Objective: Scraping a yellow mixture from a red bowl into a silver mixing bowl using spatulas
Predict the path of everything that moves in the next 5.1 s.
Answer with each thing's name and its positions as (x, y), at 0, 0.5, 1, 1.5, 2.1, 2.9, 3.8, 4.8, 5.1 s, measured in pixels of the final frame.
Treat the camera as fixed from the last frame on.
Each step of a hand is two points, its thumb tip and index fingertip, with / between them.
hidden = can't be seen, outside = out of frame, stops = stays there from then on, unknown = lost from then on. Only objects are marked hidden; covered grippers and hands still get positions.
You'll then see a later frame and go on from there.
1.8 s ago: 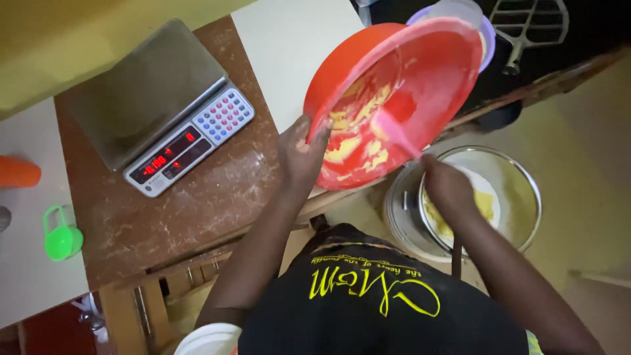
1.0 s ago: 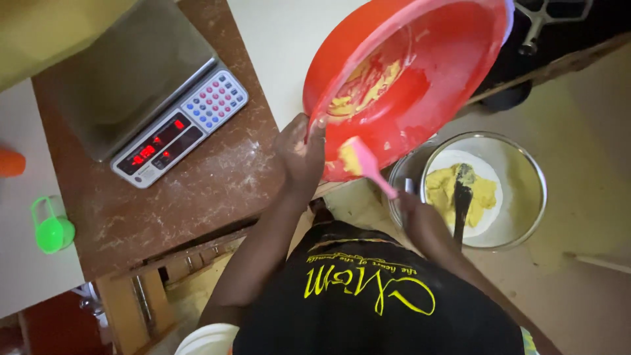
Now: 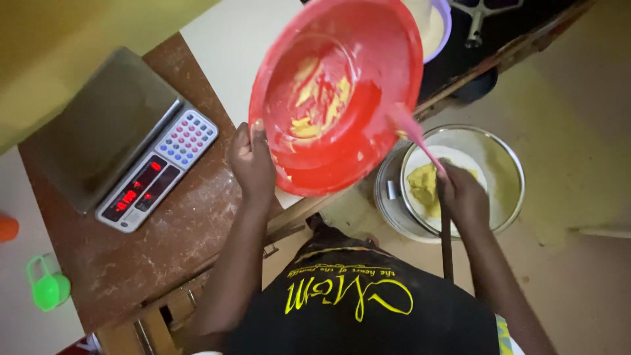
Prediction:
red plastic bowl: (335, 95) (343, 95) (341, 91) (345, 92) (344, 99) (358, 96) (346, 93) (327, 80) (324, 79)
pink spatula: (420, 141) (373, 114) (333, 147) (332, 157) (472, 188) (332, 160) (320, 188) (341, 149) (345, 136)
left hand: (258, 122)/(264, 146) (268, 106)/(267, 133) (283, 117)/(287, 140) (280, 128)/(286, 147) (266, 133)/(269, 156) (300, 140)/(299, 161) (272, 141)/(275, 157) (263, 129)/(269, 153) (262, 129)/(269, 152)
right hand: (443, 172)/(441, 167) (416, 126)/(408, 123) (351, 173)/(351, 172) (358, 174)/(359, 171) (478, 216)/(478, 223) (358, 172)/(359, 177) (355, 206)/(353, 212) (357, 168)/(357, 171) (361, 162)/(359, 165)

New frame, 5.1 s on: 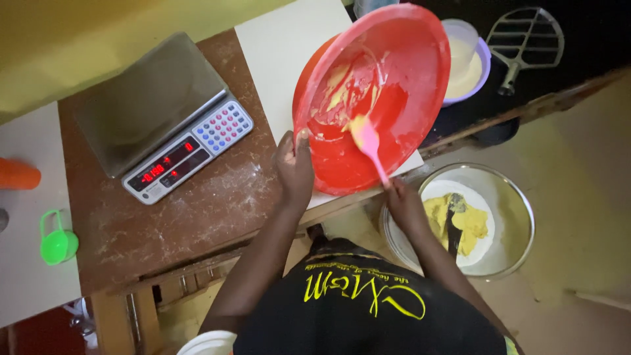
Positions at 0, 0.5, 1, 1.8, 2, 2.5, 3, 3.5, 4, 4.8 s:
pink spatula: (374, 155) (364, 147) (367, 141) (366, 118) (371, 149) (383, 138) (404, 126) (482, 212) (430, 123) (414, 120)
left hand: (304, 132)/(305, 154) (307, 131)/(307, 155) (308, 132)/(308, 153) (300, 128)/(300, 148) (297, 128)/(300, 148) (299, 123)/(302, 147) (296, 122)/(300, 145) (294, 119)/(297, 140) (311, 116)/(306, 137) (301, 113)/(300, 133)
right hand: (385, 183)/(382, 185) (375, 174)/(377, 180) (379, 168)/(378, 168) (373, 151)/(373, 158) (377, 176)/(373, 182) (387, 167)/(380, 169) (419, 157)/(419, 157) (487, 244)/(489, 252) (454, 163)/(454, 154) (446, 145)/(442, 140)

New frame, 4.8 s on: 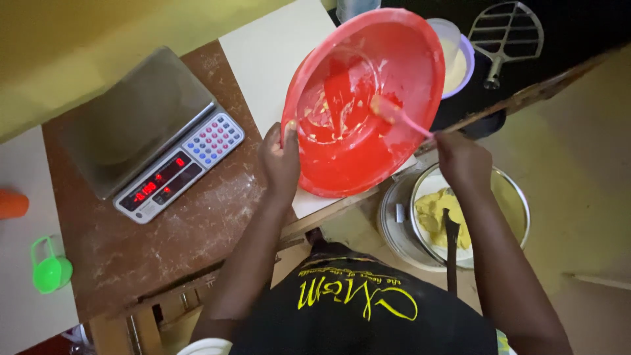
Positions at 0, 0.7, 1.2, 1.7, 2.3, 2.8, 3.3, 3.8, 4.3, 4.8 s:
pink spatula: (404, 118) (359, 157) (344, 160) (355, 139) (365, 156) (356, 158) (333, 154) (353, 151) (368, 131) (388, 135)
left hand: (291, 120)/(292, 140) (306, 118)/(305, 141) (309, 129)/(311, 138) (307, 130)/(309, 138) (297, 127)/(300, 143) (292, 124)/(296, 141) (295, 124)/(294, 143) (293, 128)/(291, 147) (292, 127)/(291, 146) (291, 123)/(290, 144)
right hand: (438, 141)/(434, 136) (400, 175)/(392, 166) (371, 176)/(369, 176) (367, 169)/(366, 175) (374, 181)/(373, 185) (369, 182)/(368, 181) (353, 181)/(351, 185) (363, 178)/(358, 183) (378, 159)/(370, 166) (422, 151)/(424, 149)

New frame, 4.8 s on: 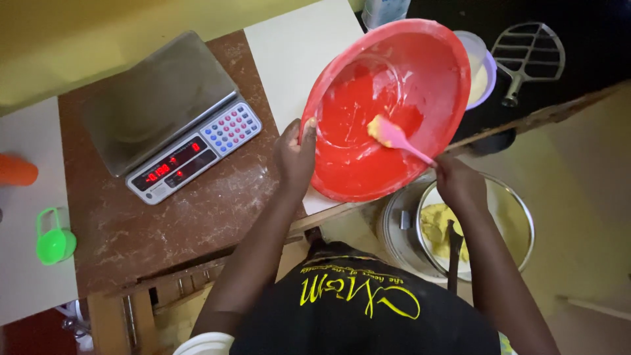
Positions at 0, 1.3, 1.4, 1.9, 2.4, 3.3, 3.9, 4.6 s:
red plastic bowl: (385, 109) (396, 113) (393, 114) (389, 118) (382, 116) (333, 108) stops
pink spatula: (405, 145) (352, 172) (365, 184) (404, 136) (404, 133) (507, 239) (483, 281) (489, 292)
long dark wooden spoon: (454, 258) (454, 258) (454, 258) (454, 258) (454, 258) (454, 258) (454, 258) (490, 247)
left hand: (315, 122)/(311, 143) (332, 131)/(332, 149) (329, 131)/(329, 150) (321, 131)/(318, 153) (312, 128)/(312, 148) (280, 138)/(269, 134) (438, 288)/(429, 290) (421, 256)/(418, 263)
right hand: (438, 164)/(439, 162) (366, 194)/(358, 202) (371, 203)/(363, 209) (407, 164)/(398, 168) (406, 162)/(401, 171) (500, 272)/(494, 267) (494, 309)/(494, 303) (512, 324)/(504, 317)

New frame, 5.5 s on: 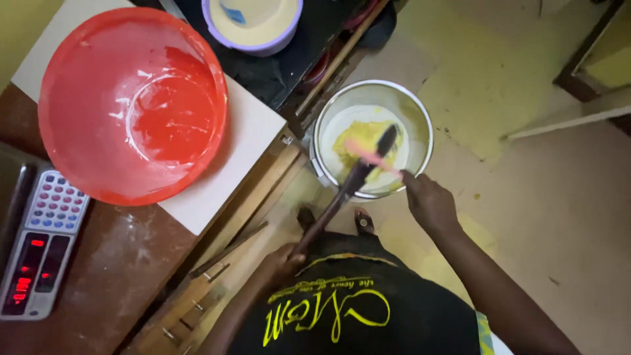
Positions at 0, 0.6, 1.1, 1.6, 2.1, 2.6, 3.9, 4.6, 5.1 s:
pink spatula: (377, 161) (409, 149) (411, 141) (384, 173) (415, 142) (400, 127) (379, 163) (453, 166) (424, 132)
long dark wooden spoon: (343, 195) (336, 205) (355, 211) (348, 195) (337, 200) (355, 199) (349, 199) (346, 197) (361, 206)
left hand: (304, 254)/(305, 250) (335, 267)/(322, 248) (345, 283)/(332, 255) (338, 270)/(329, 249) (337, 263)/(327, 239) (339, 276)/(332, 253) (329, 269)/(337, 267) (329, 269)/(341, 272) (345, 292)/(344, 286)
right hand: (412, 182)/(408, 172) (428, 173)/(431, 179) (432, 161)/(435, 164) (420, 183)/(423, 185) (435, 171)/(439, 176) (420, 155)/(427, 159) (411, 172)/(419, 174) (474, 184)/(482, 193) (441, 162)/(439, 163)

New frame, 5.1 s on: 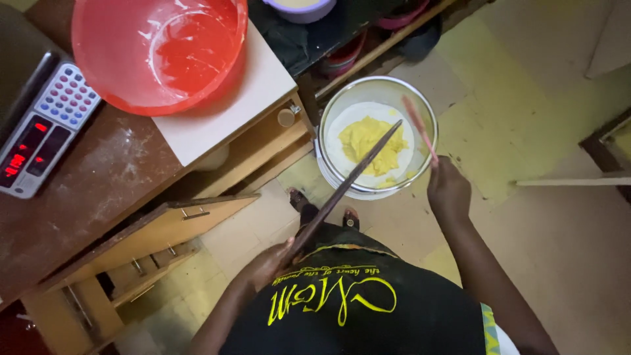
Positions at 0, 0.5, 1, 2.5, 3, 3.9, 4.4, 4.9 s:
pink spatula: (423, 133) (408, 158) (434, 155) (345, 116) (166, 68) (174, 94) (95, 47) (95, 63)
long dark wooden spoon: (343, 187) (320, 173) (327, 177) (189, 104) (141, 43) (170, 34) (59, 10) (91, 18)
left hand: (301, 259)/(304, 257) (296, 239)/(300, 228) (303, 243)/(301, 230) (218, 206)/(220, 195) (181, 147)/(179, 129) (180, 135)/(177, 118) (145, 97)/(152, 97) (151, 114)/(136, 108)
right hand: (430, 166)/(429, 168) (421, 182)/(420, 192) (458, 173)/(462, 180) (360, 149)/(366, 146) (178, 103)/(176, 92) (139, 107)/(140, 81) (262, 42)/(269, 29) (121, 88)/(123, 66)

